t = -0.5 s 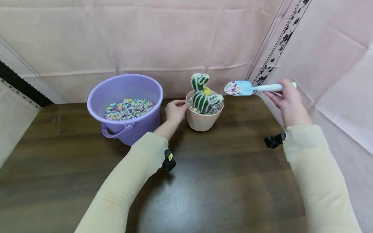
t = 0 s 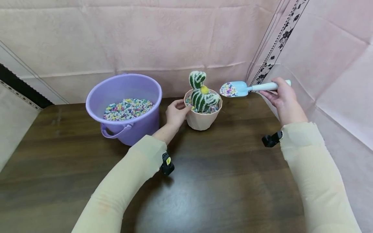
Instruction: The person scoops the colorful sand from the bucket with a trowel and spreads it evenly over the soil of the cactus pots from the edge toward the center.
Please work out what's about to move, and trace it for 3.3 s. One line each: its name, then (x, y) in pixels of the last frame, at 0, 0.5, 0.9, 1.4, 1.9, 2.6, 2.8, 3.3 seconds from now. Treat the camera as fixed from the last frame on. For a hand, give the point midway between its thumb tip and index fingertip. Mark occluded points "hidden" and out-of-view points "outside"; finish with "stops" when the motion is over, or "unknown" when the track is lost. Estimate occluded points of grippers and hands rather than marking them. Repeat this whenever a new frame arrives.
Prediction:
light blue trowel: (250, 89) (247, 89) (246, 89) (245, 88) (245, 87) stops
right hand: (271, 79) (267, 78) (267, 76) (265, 74) (263, 72) (259, 69) stops

